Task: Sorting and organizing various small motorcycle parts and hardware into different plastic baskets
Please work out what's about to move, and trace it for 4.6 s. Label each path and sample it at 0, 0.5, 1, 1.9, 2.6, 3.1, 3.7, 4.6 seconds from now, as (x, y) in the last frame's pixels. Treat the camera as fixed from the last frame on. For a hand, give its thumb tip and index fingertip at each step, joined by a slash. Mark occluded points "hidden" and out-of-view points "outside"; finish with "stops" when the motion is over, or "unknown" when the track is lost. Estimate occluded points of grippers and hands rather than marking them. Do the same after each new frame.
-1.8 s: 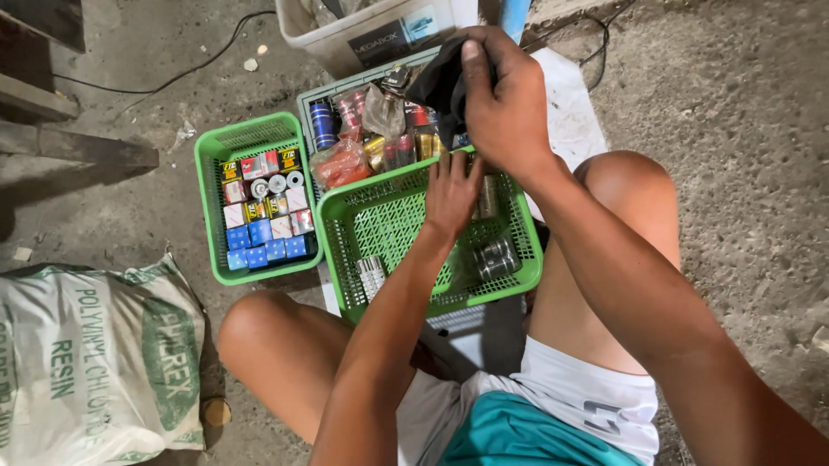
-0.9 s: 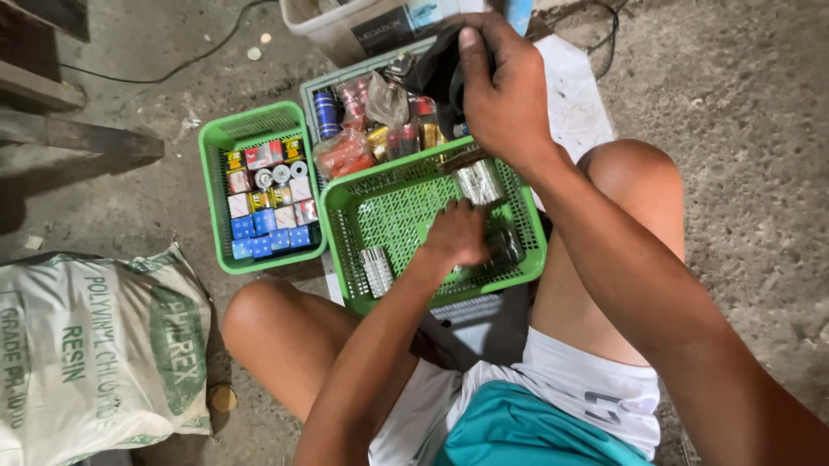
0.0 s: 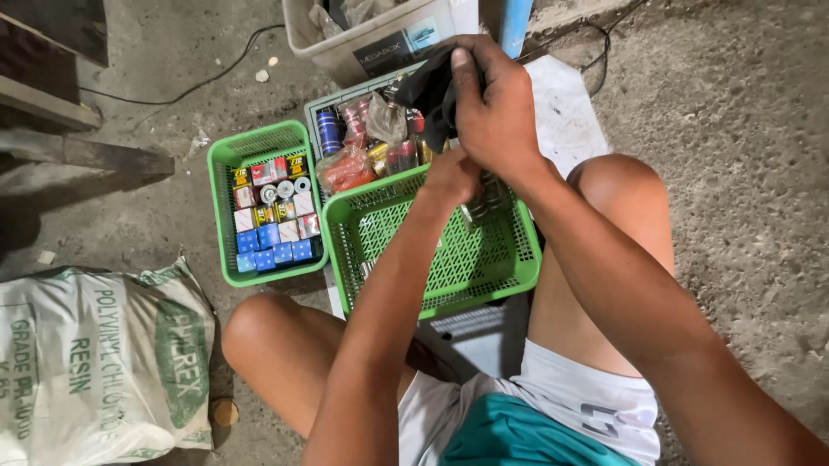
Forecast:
black cloth rag: (431, 91) (426, 95) (444, 77) (458, 97) (444, 109) (443, 105) (435, 122) hidden
left hand: (477, 156)/(480, 162) (482, 205)/(487, 172) (484, 193)/(471, 178) (381, 145)/(371, 144) (400, 147)/(384, 132) (360, 135)/(369, 140) (397, 172)/(410, 162) (424, 169)/(421, 171)
right hand: (460, 63)/(444, 49) (454, 63)/(440, 50) (482, 36)/(464, 25) (482, 63)/(473, 50) (459, 88)/(448, 73) (457, 87)/(446, 70) (454, 129)/(430, 117) (464, 189)/(465, 186)

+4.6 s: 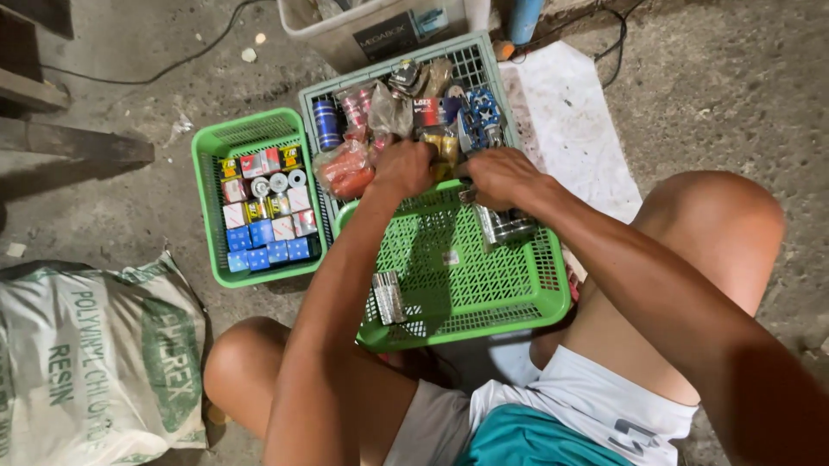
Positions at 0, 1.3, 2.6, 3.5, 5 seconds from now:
black cloth rag: hidden hidden (427, 167) (347, 159) (393, 129)
packet of red parts with yellow header card: hidden (439, 173) (314, 317) (363, 186) (333, 263)
large green plastic basket: (451, 265) (460, 275) (430, 284) stops
left hand: (431, 168)/(427, 169) (433, 198)/(429, 198) (349, 138)/(347, 134) (410, 207)/(397, 170) (384, 196)/(390, 153)
right hand: (477, 192)/(476, 188) (475, 200)/(472, 195) (383, 211)/(386, 198) (393, 211)/(370, 198) (418, 201)/(398, 152)

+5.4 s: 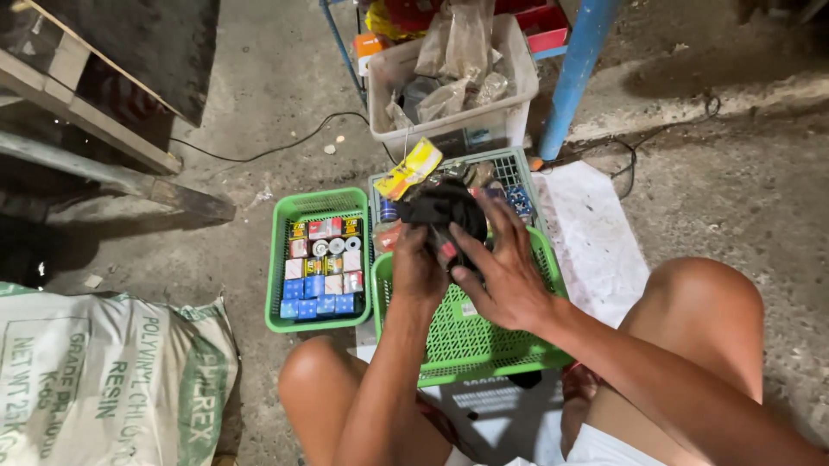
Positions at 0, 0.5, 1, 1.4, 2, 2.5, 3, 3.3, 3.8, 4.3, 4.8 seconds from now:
black cloth rag: (447, 214) (447, 226) (479, 264) (434, 235) (441, 232) (442, 242) (455, 262) (511, 222) (482, 229) (451, 214) (503, 242)
packet of red parts with yellow header card: (425, 197) (414, 204) (433, 215) (401, 205) (407, 210) (407, 206) (401, 216) (416, 220) (442, 219) (436, 210) (422, 218)
left hand: (426, 226)/(423, 199) (382, 204)/(413, 194) (405, 217)/(435, 207) (395, 212)/(419, 203) (402, 220)/(416, 210) (388, 217)/(398, 210) (409, 215)/(419, 207) (417, 209)/(421, 205) (463, 218)/(453, 218) (438, 223)/(435, 224) (416, 206)/(413, 206)
right hand: (455, 267)/(447, 227) (464, 266)/(454, 231) (495, 234)/(482, 217) (444, 286)/(431, 267) (436, 297)/(432, 261) (437, 294)/(433, 262) (477, 259)/(455, 253) (535, 199)/(529, 174) (477, 230)/(469, 215) (455, 233)/(456, 230) (525, 199)/(516, 189)

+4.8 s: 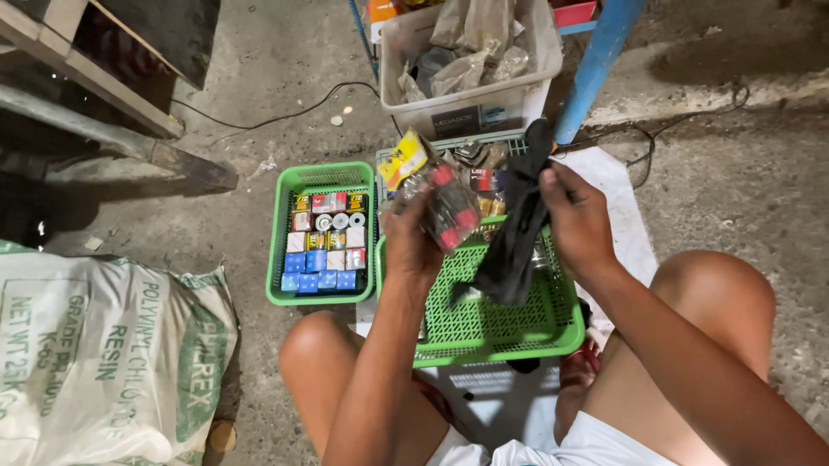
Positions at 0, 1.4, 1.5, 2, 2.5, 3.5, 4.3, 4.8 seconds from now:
black cloth rag: (516, 220) (520, 245) (515, 232) (522, 247) (487, 210) (525, 213) (518, 230) (511, 231)
packet of red parts with yellow header card: (433, 192) (435, 200) (437, 198) (437, 194) (443, 198) (496, 207) stops
left hand: (426, 178)/(424, 179) (442, 191)/(437, 198) (447, 189)/(442, 198) (441, 192)/(432, 206) (444, 196)/(438, 215) (510, 220)/(501, 208) (498, 220)/(496, 196) (498, 232)/(495, 224)
right hand: (542, 175)/(532, 165) (534, 203)/(514, 205) (517, 218)/(501, 213) (517, 217)/(514, 227) (492, 213)/(496, 202) (521, 190)/(511, 200) (523, 204)/(508, 198) (515, 214)/(512, 199)

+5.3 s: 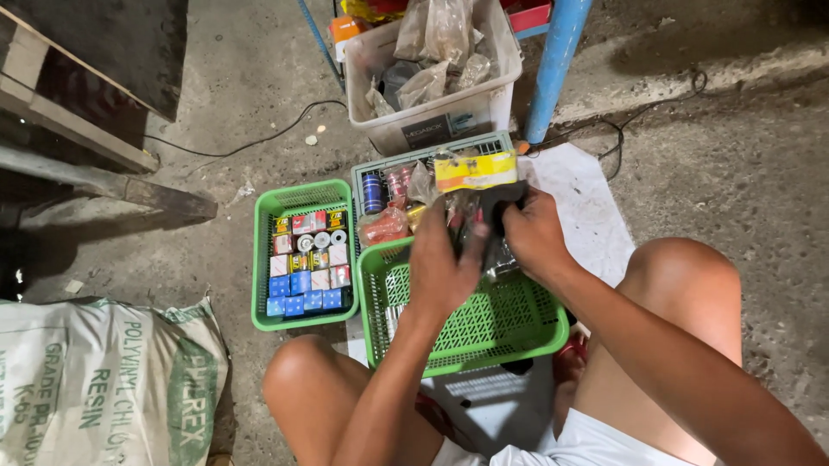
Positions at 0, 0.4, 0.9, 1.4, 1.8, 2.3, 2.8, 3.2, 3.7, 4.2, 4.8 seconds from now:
black cloth rag: (495, 214) (501, 223) (471, 267) (447, 253) (479, 240) (504, 231) (555, 178) (554, 176) (555, 177) (545, 180) (544, 180)
packet of red parts with yellow header card: (475, 207) (437, 203) (437, 198) (406, 209) (409, 210) (436, 206) (463, 216) (469, 249) (470, 254) stops
left hand: (485, 224)/(447, 197) (430, 196)/(444, 206) (421, 197)/(429, 209) (424, 198)/(423, 201) (418, 201)/(416, 192) (438, 215)/(435, 212) (467, 224)/(453, 210) (457, 251)/(453, 246) (461, 257)/(454, 251) (454, 258)/(444, 271) (460, 276)/(454, 254)
right hand: (503, 206)/(486, 200) (483, 237)/(475, 224) (468, 252)/(478, 245) (459, 266)/(464, 255) (480, 231)/(471, 221) (513, 220)/(502, 226) (557, 157)/(551, 156) (571, 156)/(560, 143) (568, 157)/(554, 145) (557, 162)/(544, 152) (554, 162)/(541, 151)

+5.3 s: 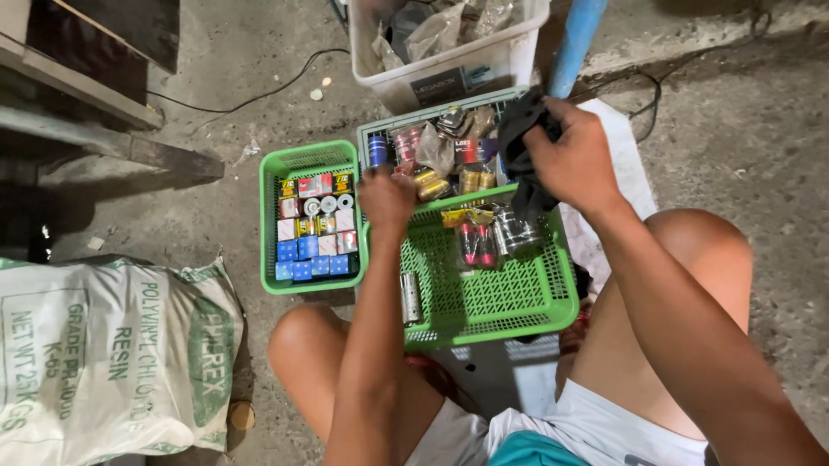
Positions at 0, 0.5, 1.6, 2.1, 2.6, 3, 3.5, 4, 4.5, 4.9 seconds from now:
black cloth rag: (523, 149) (515, 147) (545, 124) (538, 124) (472, 173) (521, 148) (429, 220) (432, 218) (483, 205) (459, 155)
packet of gold parts with red and blue header card: (475, 167) (475, 167) (475, 160) (454, 142) (447, 162) (419, 172) (374, 173) (366, 172) (396, 187) (431, 184)
plastic bag of orange-red parts: (392, 189) (398, 185) (376, 198) stops
left hand: (397, 182)/(395, 172) (384, 185)/(381, 182) (463, 151)/(444, 142) (418, 127)/(418, 136) (392, 138)/(395, 134) (403, 162)/(423, 156) (367, 157)/(406, 156) (381, 167)/(408, 156) (437, 176)/(431, 171) (469, 192)/(471, 160)
right hand: (526, 128)/(522, 129) (524, 134)/(518, 134) (557, 98)/(548, 101) (573, 84)/(555, 90) (477, 175)/(462, 167) (470, 200)/(459, 137) (441, 257)/(420, 206) (439, 240)/(426, 168) (499, 148)/(506, 154) (466, 184)/(462, 198)

